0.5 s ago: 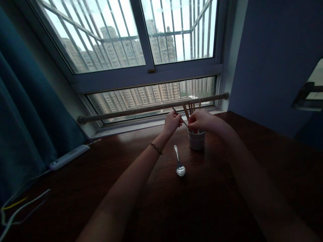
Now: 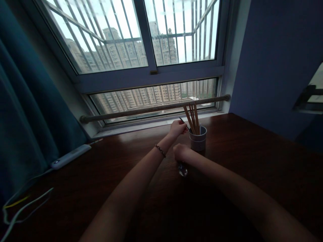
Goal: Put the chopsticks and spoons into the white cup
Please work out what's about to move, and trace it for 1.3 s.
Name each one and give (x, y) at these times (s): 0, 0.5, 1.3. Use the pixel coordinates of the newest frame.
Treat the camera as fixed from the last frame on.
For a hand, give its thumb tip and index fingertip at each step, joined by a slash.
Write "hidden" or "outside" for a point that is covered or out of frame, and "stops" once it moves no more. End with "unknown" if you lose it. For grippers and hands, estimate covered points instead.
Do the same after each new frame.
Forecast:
shiny wide-bowled metal spoon: (182, 165) (184, 166) (205, 124)
left hand: (189, 123)/(188, 127) (176, 121)/(175, 123) (161, 156)/(160, 157)

